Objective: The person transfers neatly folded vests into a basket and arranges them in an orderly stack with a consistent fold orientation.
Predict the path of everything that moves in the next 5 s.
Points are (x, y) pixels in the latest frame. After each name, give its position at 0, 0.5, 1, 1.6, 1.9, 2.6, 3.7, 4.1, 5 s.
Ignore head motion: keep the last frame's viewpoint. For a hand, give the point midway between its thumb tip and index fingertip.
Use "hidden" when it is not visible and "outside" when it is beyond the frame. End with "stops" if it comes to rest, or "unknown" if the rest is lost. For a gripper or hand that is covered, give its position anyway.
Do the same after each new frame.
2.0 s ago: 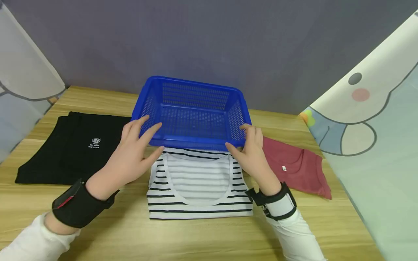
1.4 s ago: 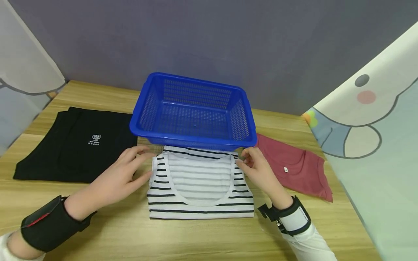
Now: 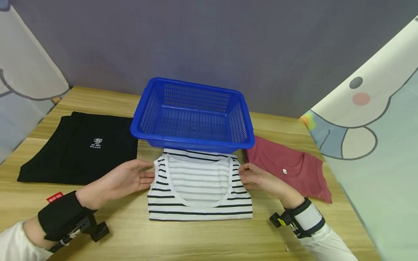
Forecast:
left hand: (148, 167) (153, 169) (161, 170) (169, 168) unknown
right hand: (240, 178) (237, 172) (237, 166) (221, 177) (221, 179) (226, 178) (230, 174) (232, 172) (236, 172)

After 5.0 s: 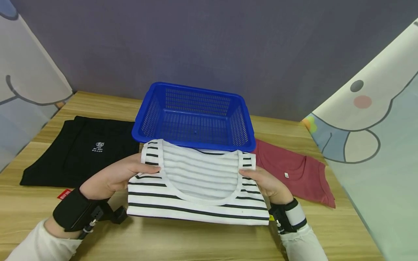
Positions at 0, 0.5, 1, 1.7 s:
black-and-white striped vest: (199, 183) (199, 183) (199, 179) (199, 171)
right hand: (237, 175) (239, 174) (239, 170) (238, 166)

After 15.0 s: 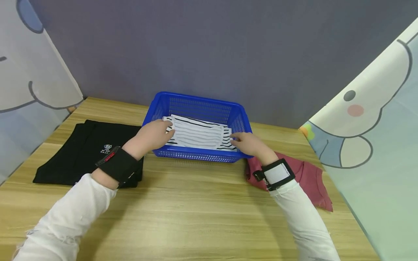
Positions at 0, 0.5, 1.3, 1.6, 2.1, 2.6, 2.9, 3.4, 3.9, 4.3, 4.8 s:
left hand: (170, 128) (168, 134) (176, 150) (180, 157) (185, 165) (192, 166) (199, 167) (219, 171) (236, 173) (248, 173) (255, 170)
right hand: (230, 139) (233, 139) (241, 148) (243, 152) (243, 160) (255, 159) (261, 159) (271, 161) (279, 161) (288, 161) (299, 162)

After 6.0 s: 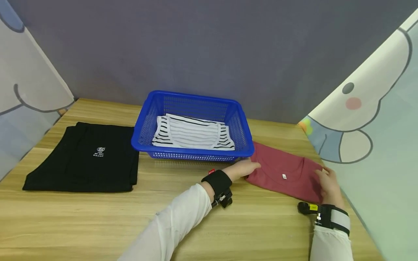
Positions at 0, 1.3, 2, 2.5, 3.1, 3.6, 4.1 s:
left hand: (258, 162) (256, 162) (256, 162) (259, 164) (262, 172) (268, 172) (267, 169)
right hand: (325, 168) (321, 179) (316, 179) (313, 178) (310, 177) (311, 178) (304, 173)

